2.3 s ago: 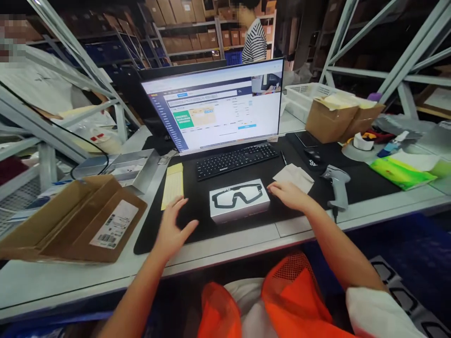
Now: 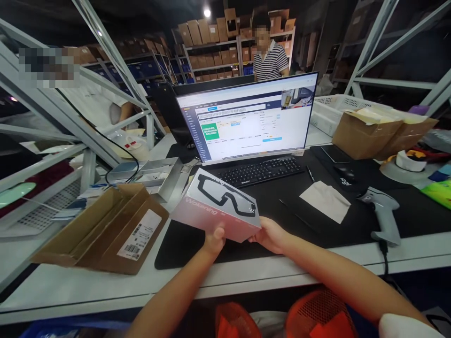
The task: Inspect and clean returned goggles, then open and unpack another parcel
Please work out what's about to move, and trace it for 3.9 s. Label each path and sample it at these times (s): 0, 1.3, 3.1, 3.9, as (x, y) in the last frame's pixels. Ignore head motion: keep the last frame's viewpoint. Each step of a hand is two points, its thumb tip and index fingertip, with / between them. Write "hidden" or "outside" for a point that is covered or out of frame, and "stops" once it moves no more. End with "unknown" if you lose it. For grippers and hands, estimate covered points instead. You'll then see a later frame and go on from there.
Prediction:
silver outer box with goggles picture: (218, 205) (203, 195) (180, 188) hidden
silver inner box tray: hidden hidden (254, 203) (271, 205)
black zippered goggles case: hidden hidden (254, 200) (267, 197)
slim dark utility knife: (295, 213) (291, 207) (336, 181) (336, 181)
left hand: (217, 226)/(221, 216) (192, 196)/(197, 192) (157, 190)/(137, 188) unknown
right hand: (249, 222)/(247, 226) (294, 213)/(298, 213) (280, 195)/(276, 189) (285, 186)/(280, 191)

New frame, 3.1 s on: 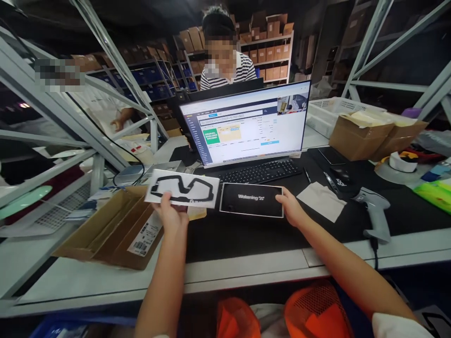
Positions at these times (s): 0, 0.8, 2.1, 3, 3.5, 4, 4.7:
silver outer box with goggles picture: (183, 190) hidden (198, 211) (171, 220) stops
silver inner box tray: (252, 203) (268, 205) (266, 205) (265, 200) (266, 202) (268, 195) (260, 197)
black zippered goggles case: (252, 200) (265, 197) (263, 197) (261, 197) (253, 186) (234, 216) (265, 236)
right hand: (275, 195)/(272, 190) (282, 187)/(277, 192) (284, 185)/(276, 190) (285, 183)/(276, 187) (284, 186)/(279, 191) (288, 187)/(281, 182) (285, 190)/(278, 184)

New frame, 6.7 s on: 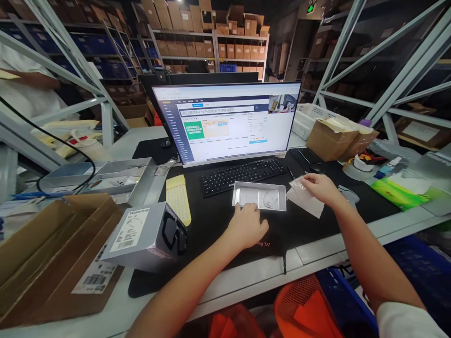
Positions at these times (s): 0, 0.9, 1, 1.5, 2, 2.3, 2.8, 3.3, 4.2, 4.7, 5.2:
black zippered goggles case: (262, 241) (261, 236) (262, 239) (263, 240) (264, 239) (263, 240) (267, 241) (265, 227) (246, 233) (247, 243) (252, 242)
left hand: (265, 219)/(259, 217) (264, 216)/(260, 214) (267, 220)/(262, 214) (267, 220)/(259, 216) (266, 219)/(259, 215) (266, 221)/(258, 213) (271, 234)/(264, 221) (261, 244)/(252, 211) (227, 252)/(229, 247) (232, 240)/(228, 257) (242, 242)/(233, 253)
right hand: (298, 181)/(296, 184) (255, 201)/(256, 207) (255, 201)/(257, 209) (253, 202)/(263, 213) (260, 208)/(260, 215) (267, 206)/(266, 211) (252, 198)/(252, 201) (282, 224)/(274, 218) (260, 250)/(256, 215) (241, 248)/(236, 219) (243, 240)/(243, 237)

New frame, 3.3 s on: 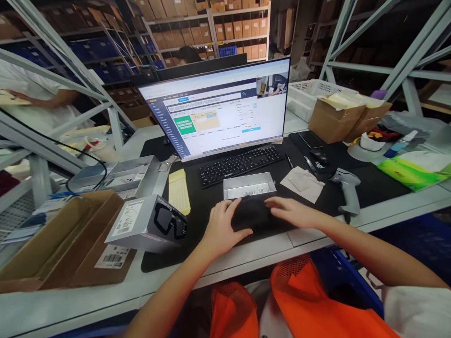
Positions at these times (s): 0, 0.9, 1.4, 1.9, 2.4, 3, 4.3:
black zippered goggles case: (252, 213) (237, 224) (234, 239) (239, 236) (235, 232) (248, 226) (252, 226)
grey pouch with blue drawstring: hidden hidden hidden hidden hidden (249, 225) (304, 150)
left hand: (248, 229)/(239, 200) (220, 237)/(223, 232) (219, 226)/(217, 241) (229, 228)/(222, 237) (223, 232)/(216, 246) (232, 233)/(234, 244) (248, 250)/(238, 247)
right hand: (268, 211)/(263, 205) (247, 234)/(244, 203) (229, 233)/(225, 207) (230, 226)/(231, 223) (248, 210)/(252, 217) (275, 209)/(280, 217) (308, 154)/(307, 146)

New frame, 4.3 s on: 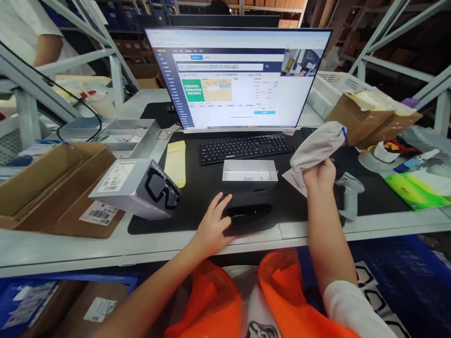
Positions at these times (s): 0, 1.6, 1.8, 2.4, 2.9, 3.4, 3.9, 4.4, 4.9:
black zippered goggles case: (247, 212) (259, 164) stops
small clear plastic packet: (296, 178) (307, 172) (294, 176) (247, 147) hidden hidden hidden hidden hidden
grey pouch with blue drawstring: (318, 146) (335, 156) (342, 154) (324, 153) (311, 154) (266, 182) (246, 193) (260, 198) (269, 194)
left hand: (237, 234)/(228, 230) (305, 177)/(306, 175) (291, 176)/(293, 168) (243, 149)/(239, 132) (248, 159)/(250, 157) (260, 179)/(262, 167) (254, 177)/(247, 176) (254, 183)/(241, 182) (253, 184)/(240, 185)
right hand: (320, 151)/(322, 143) (344, 162)/(342, 160) (348, 163)/(349, 161) (333, 161)/(334, 162) (322, 157)/(322, 158) (275, 174)/(269, 176) (266, 182)/(257, 170) (267, 186)/(274, 188) (271, 173)/(270, 179)

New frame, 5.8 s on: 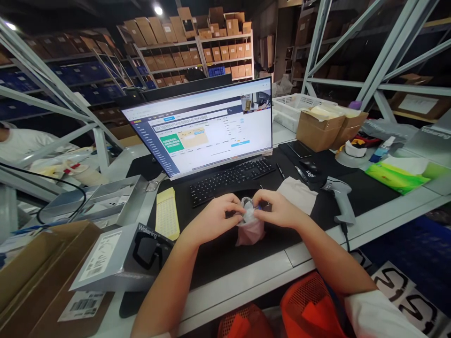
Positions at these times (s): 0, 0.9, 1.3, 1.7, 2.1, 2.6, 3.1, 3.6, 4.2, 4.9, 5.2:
grey pouch with blue drawstring: (249, 225) (273, 198) (242, 192) (255, 187) (260, 200) stops
white protective sleeve: (248, 212) (297, 173) (292, 181) (287, 186) (275, 202) (253, 187) (245, 188) (247, 189) (253, 190) (231, 181) (244, 197)
white-framed goggles: hidden hidden hidden hidden hidden hidden hidden hidden (274, 182) (274, 165) (272, 169)
left hand: (240, 217)/(248, 217) (257, 208)/(258, 214) (221, 188)/(225, 187) (249, 202)/(244, 209) (265, 207)/(256, 189) (241, 198)/(231, 177) (229, 190)/(228, 185) (230, 189)/(229, 184) (234, 190)/(237, 183) (214, 190)/(217, 190) (234, 202)/(236, 206)
right hand: (254, 213)/(252, 209) (303, 168)/(300, 174) (320, 166)/(319, 166) (306, 164)/(307, 169) (291, 174)/(291, 179) (279, 178)/(276, 174) (270, 187)/(268, 197) (271, 189)/(272, 203) (267, 189)/(272, 195) (298, 164)/(293, 172) (299, 169)/(293, 175)

